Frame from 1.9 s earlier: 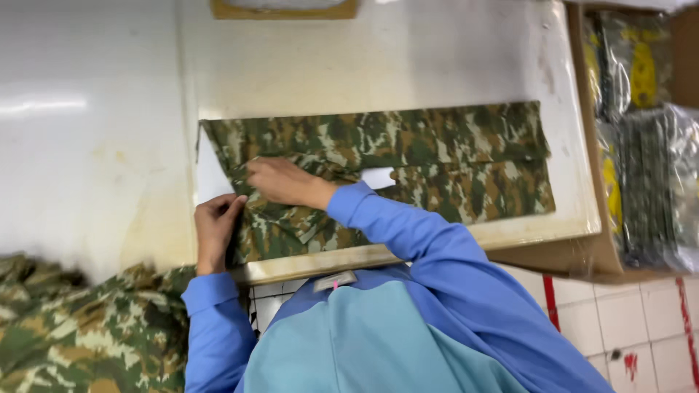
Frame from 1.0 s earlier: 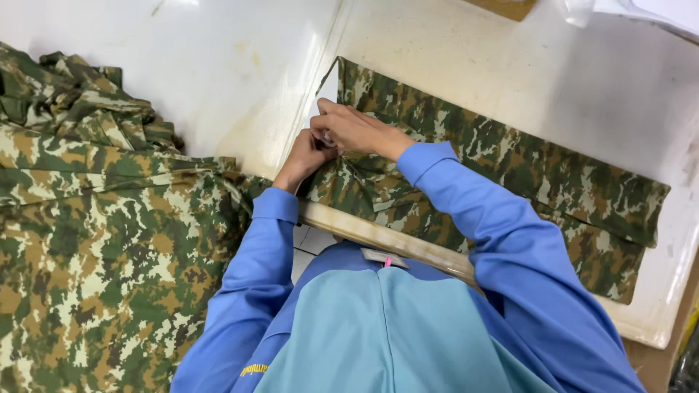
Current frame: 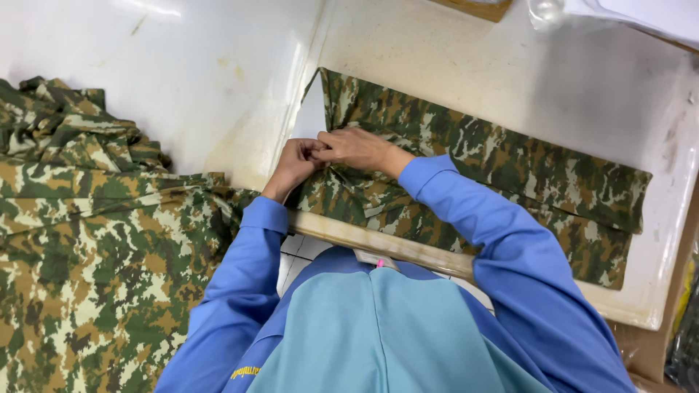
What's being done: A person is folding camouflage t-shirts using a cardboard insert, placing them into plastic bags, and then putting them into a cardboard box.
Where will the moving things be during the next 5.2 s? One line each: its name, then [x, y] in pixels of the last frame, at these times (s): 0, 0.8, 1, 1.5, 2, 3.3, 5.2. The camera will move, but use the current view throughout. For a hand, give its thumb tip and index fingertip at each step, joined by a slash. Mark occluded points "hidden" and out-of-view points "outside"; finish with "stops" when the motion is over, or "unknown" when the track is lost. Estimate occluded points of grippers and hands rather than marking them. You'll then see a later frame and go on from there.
camouflage t-shirt: [464, 180] [442, 173] [442, 177] [504, 180] [375, 148] [406, 173] [422, 153]
white cardboard insert: [311, 111] [336, 150] [336, 150] [336, 150] [285, 114] [426, 66] hidden
left hand: [332, 167]/[331, 159] [478, 210]/[482, 188] [481, 207]/[482, 189] [488, 242]/[506, 206] [328, 184]/[327, 186] [372, 87]/[363, 77] [398, 232]/[402, 222]
right hand: [329, 155]/[325, 163] [619, 221]/[633, 239] [628, 226]/[630, 230] outside/[689, 97] [387, 84]/[390, 79] [484, 103]/[494, 100] unknown

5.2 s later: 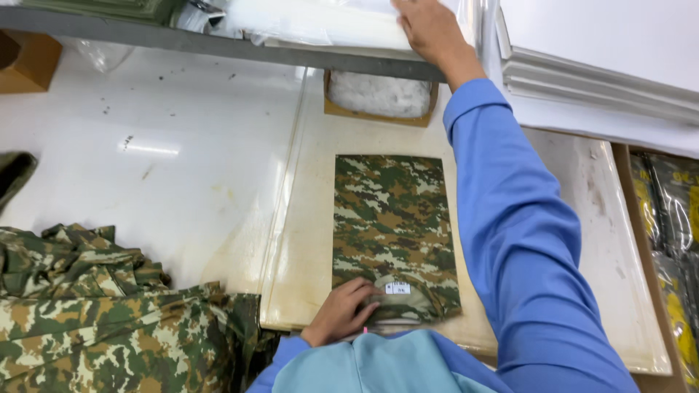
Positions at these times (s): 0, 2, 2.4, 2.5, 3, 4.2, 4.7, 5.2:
clear plastic bag with yellow emblem: [366, 20] hidden [646, 160] [604, 173] [465, 264] [386, 210] [400, 167] [406, 144]
left hand: [380, 309]/[383, 299] [391, 29]/[382, 6] [410, 53]/outside [474, 197]/[490, 111] [377, 238]/[381, 230] [323, 161]/[344, 172] [310, 217]/[323, 207] [320, 138]/[344, 122]

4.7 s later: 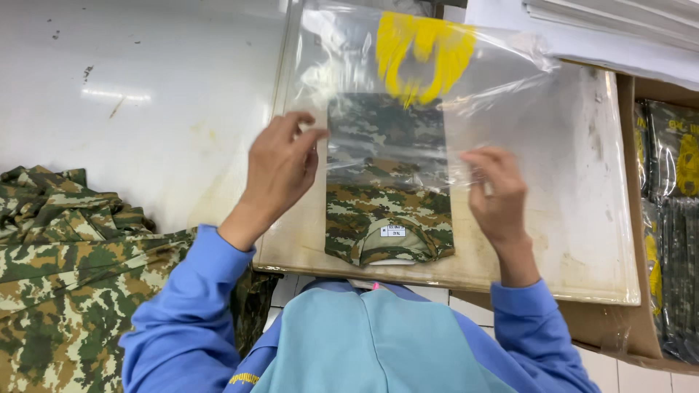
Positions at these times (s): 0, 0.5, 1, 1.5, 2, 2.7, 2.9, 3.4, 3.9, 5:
clear plastic bag with yellow emblem: [410, 93] [415, 70] [401, 31] [420, 44] [428, 51] [417, 51] [411, 49] [406, 51] [402, 55] [376, 73]
left hand: [305, 155]/[320, 143] [315, 60]/[344, 39] [358, 84]/[364, 59] [363, 98]/[374, 68] [338, 100]/[319, 73] [334, 114]/[334, 106] [346, 114]/[349, 108] [342, 119]/[340, 116] [339, 117]/[339, 118] [323, 176]/[327, 162]
right hand: [487, 186]/[472, 177] [525, 91]/[510, 82] [448, 98]/[443, 81] [454, 124]/[453, 107] [437, 149]/[434, 141] [344, 86]/[344, 90] [344, 91]/[345, 95] [348, 121]/[346, 116] [349, 111]/[354, 98] [443, 171]/[436, 169]

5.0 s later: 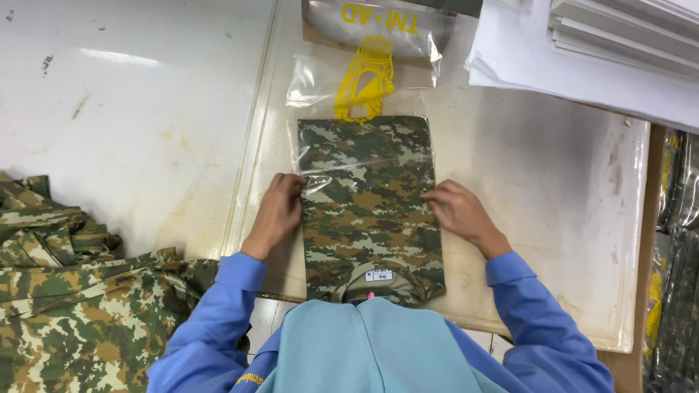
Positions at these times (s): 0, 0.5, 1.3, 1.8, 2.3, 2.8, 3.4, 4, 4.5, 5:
camouflage t-shirt: [369, 210] [375, 220] [378, 234] [406, 198] [414, 206] [465, 229] outside [646, 254] [676, 278] hidden
clear plastic bag with yellow emblem: [366, 87] [376, 94] [379, 226] [406, 193] [414, 201] [465, 226] outside [647, 254] [676, 278] hidden
left hand: [299, 203]/[304, 186] [324, 187]/[315, 178] [304, 323]/[300, 317] [355, 291]/[349, 283] [392, 327]/[387, 305] [466, 360]/[460, 337] outside [587, 281]/[587, 267] [590, 276]/[592, 263] [541, 275]/[556, 268]
right hand: [434, 203]/[427, 199] [437, 176]/[441, 174] [430, 335]/[426, 329] [448, 291]/[464, 278] [449, 293]/[462, 294] [488, 304]/[496, 298] outside outside/[698, 234] outside/[696, 248] [695, 325]/[658, 299]

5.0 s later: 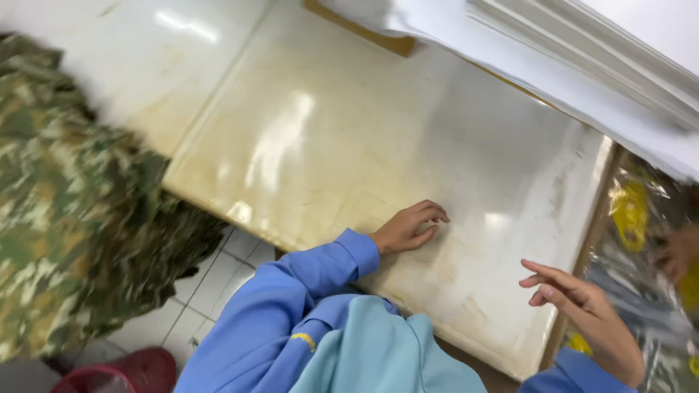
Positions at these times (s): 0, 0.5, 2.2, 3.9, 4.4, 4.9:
camouflage t-shirt: [60, 240] outside [295, 144] [319, 89] [353, 134] [347, 151]
left hand: [430, 227]/[445, 223] [85, 149]/[58, 138] [7, 99]/[10, 66] [81, 33]/[82, 20] [216, 113]/[229, 101] [288, 60]/[292, 42]
right hand: [543, 288]/[524, 265] [164, 139]/[155, 122] [602, 179]/[610, 163] [578, 343]/[575, 328] [482, 254]/[495, 239] [495, 147]/[516, 144]

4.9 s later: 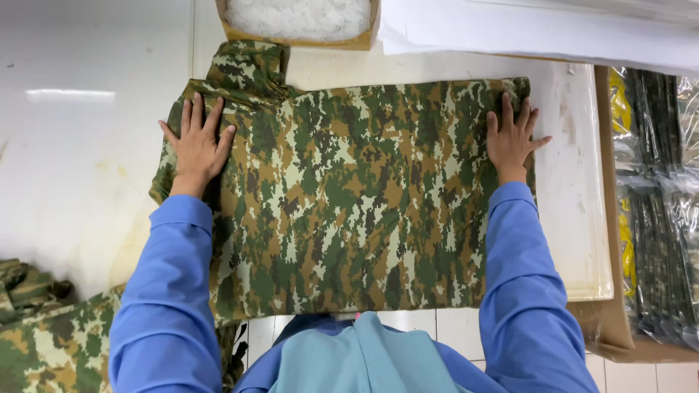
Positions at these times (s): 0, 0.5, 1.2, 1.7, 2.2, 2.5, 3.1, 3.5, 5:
camouflage t-shirt: [349, 196] [353, 203] [349, 205] [344, 202] [349, 206] [351, 209] [350, 215] [329, 200] [329, 200]
white cardboard insert: hidden outside outside outside outside outside outside hidden [216, 234]
left hand: [234, 133]/[225, 108] [213, 236]/[181, 206] [171, 317]/[168, 311] [174, 319]/[167, 309] [174, 323]/[166, 311] [173, 322]/[166, 313] [171, 330]/[166, 318] [189, 365]/[181, 332] [155, 304]/[130, 288]
right hand: [491, 118]/[506, 103] [453, 124]/[446, 116] outside outside outside outside outside unknown

